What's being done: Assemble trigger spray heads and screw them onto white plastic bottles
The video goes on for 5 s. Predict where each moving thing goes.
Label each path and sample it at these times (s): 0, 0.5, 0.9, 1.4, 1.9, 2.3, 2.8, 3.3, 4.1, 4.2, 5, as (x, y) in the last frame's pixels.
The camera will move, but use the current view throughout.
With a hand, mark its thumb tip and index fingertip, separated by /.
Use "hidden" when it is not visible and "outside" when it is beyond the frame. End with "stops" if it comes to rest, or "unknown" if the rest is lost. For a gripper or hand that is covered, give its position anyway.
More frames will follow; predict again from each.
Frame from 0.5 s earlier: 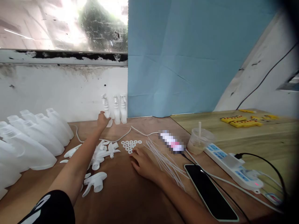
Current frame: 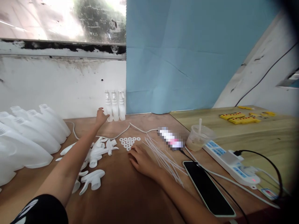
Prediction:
white trigger spray head: hidden (100, 151) (97, 146) (113, 165) (114, 169) (116, 168) (116, 168) (117, 168) stops
small white ring gasket: hidden hidden (139, 146) (136, 152) (116, 165) (117, 165) (117, 165) hidden hidden hidden hidden
thin white dip tube: hidden hidden hidden hidden hidden hidden hidden hidden (154, 157) (154, 156) (135, 148)
left hand: (109, 114)/(104, 109) (104, 156)/(103, 148) (97, 148)/(99, 144) (109, 170)/(113, 164) (109, 174)/(112, 170) (111, 173)/(116, 168) (112, 172)/(118, 170) (110, 173)/(117, 167) (110, 173)/(119, 165) stops
right hand: (131, 159)/(128, 156) (136, 150)/(137, 142) (140, 148)/(137, 144) (136, 152)/(135, 153) (121, 169)/(116, 170) (119, 172)/(116, 168) (119, 171)/(116, 170) (133, 150)/(129, 149) (145, 136)/(143, 134) (147, 135)/(145, 133) (119, 161)/(119, 164)

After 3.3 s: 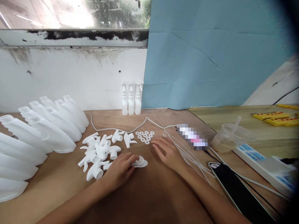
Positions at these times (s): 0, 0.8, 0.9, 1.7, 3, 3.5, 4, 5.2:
white plastic bottle: (57, 134) (57, 134) (57, 134) (57, 134) (57, 134) (55, 133) (91, 143) (97, 147)
white trigger spray head: (139, 162) (139, 162) (139, 163) (140, 162) (142, 164) (168, 135) (175, 133) (173, 133)
thin white dip tube: hidden (180, 156) (181, 154) (160, 144) (128, 130) (155, 124) (147, 133) (150, 137)
left hand: (132, 166)/(139, 161) (132, 166)/(141, 159) (132, 166)/(141, 157) (132, 166)/(140, 158) (137, 164)/(138, 153) (71, 135)/(37, 131) (101, 148)/(103, 138) (105, 154)/(111, 144)
right hand: (156, 145)/(151, 144) (169, 132)/(167, 130) (172, 131)/(169, 129) (144, 156)/(142, 159) (148, 162)/(140, 159) (171, 134)/(165, 136) (178, 132)/(176, 133) (174, 132)/(170, 133)

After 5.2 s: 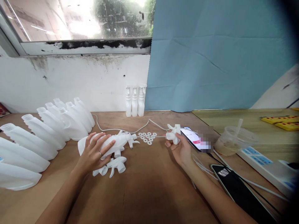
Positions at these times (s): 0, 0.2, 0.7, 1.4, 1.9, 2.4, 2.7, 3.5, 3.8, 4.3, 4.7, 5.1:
white plastic bottle: (103, 145) (112, 150) (117, 155) (118, 155) (119, 155) (119, 155) (119, 155) (120, 155) (120, 154) (121, 156) (124, 158) (128, 161)
white trigger spray head: (174, 134) (159, 142) (156, 149) (155, 148) (155, 148) (155, 148) (155, 148) (155, 149) (155, 148) (157, 149) (162, 152) (170, 151)
thin white dip tube: (152, 137) (146, 146) hidden hidden hidden hidden hidden hidden hidden hidden hidden hidden
left hand: (110, 151)/(116, 142) (117, 158)/(126, 149) (121, 162)/(132, 154) (123, 165)/(133, 155) (123, 163)/(133, 154) (123, 164)/(134, 154) (124, 165)/(134, 155) (123, 165)/(134, 155) (123, 164)/(134, 155) (124, 165)/(135, 156) (122, 168)/(135, 155) (129, 171)/(143, 155)
right hand: (175, 133)/(171, 134) (157, 145)/(155, 140) (148, 157)/(150, 147) (148, 153)/(152, 147) (149, 154)/(152, 145) (150, 153)/(153, 147) (149, 153)/(152, 146) (149, 153)/(152, 147) (150, 153)/(152, 146) (151, 153)/(153, 147) (148, 167)/(147, 143) (154, 159)/(152, 145)

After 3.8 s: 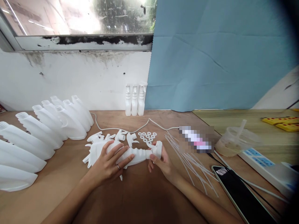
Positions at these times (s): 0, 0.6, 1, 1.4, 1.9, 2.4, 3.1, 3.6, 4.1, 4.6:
white plastic bottle: (119, 156) (120, 157) (123, 160) (127, 163) (142, 180) (118, 108) (122, 104) stops
white trigger spray head: (156, 150) (159, 150) (164, 155) (173, 154) (186, 141) (104, 82) (121, 89) stops
white trigger spray head: (117, 166) (117, 166) (117, 166) (117, 166) (117, 166) (117, 166) (117, 166) (117, 166) (126, 164) (139, 155)
small white ring gasket: hidden hidden hidden hidden hidden hidden (151, 143) (151, 143) (150, 149) (152, 151)
left hand: (122, 165)/(133, 156) (123, 166)/(134, 157) (121, 169)/(135, 156) (128, 173)/(143, 157) (135, 164)/(142, 152) (117, 113)/(111, 106) (125, 108)/(119, 103) (124, 111)/(122, 107) (132, 183)/(137, 175) (139, 162)/(145, 159)
right hand: (150, 154)/(152, 146) (151, 154)/(153, 148) (149, 169)/(147, 143) (155, 161)/(153, 145) (172, 152)/(165, 138) (155, 150)/(152, 143) (153, 157)/(150, 154) (153, 154)/(150, 151) stops

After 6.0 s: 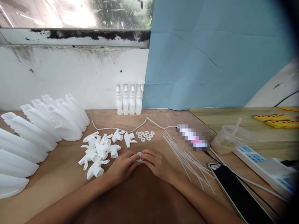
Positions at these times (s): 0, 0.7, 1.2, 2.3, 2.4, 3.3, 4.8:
white trigger spray head: (139, 158) (138, 160) (139, 160) (139, 160) (139, 160) (140, 160) (145, 168)
thin white dip tube: hidden hidden (180, 142) (144, 137) (162, 131) (160, 130) (139, 133)
left hand: (139, 164)/(141, 161) (137, 165)/(141, 158) (137, 166)/(141, 158) (138, 165)/(141, 155) (138, 166)/(142, 155) (139, 166)/(142, 153) (131, 160)/(133, 147)
right hand: (143, 160)/(139, 160) (170, 138)/(169, 136) (180, 139)/(179, 141) (151, 150)/(151, 154) (151, 148)/(150, 151) (142, 154)/(142, 157) (149, 164)/(145, 155)

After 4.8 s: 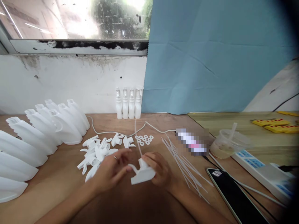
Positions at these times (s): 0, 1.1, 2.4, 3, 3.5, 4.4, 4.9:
white plastic bottle: (67, 129) (89, 133) (115, 156) (117, 158) stops
white trigger spray head: (143, 172) (174, 140) (154, 151) (155, 152) (155, 152) (154, 151) (156, 152)
thin white dip tube: (137, 137) (142, 128) hidden hidden hidden hidden hidden
left hand: (128, 163)/(130, 151) (94, 142)/(92, 131) (116, 166)/(129, 159) (117, 166)/(130, 160) (118, 167)/(130, 160) stops
right hand: (146, 168)/(142, 159) (174, 138)/(169, 140) (147, 157)/(147, 150) (148, 153)/(151, 152) (149, 154)/(151, 148) (148, 156)/(150, 147) (149, 155)/(151, 151)

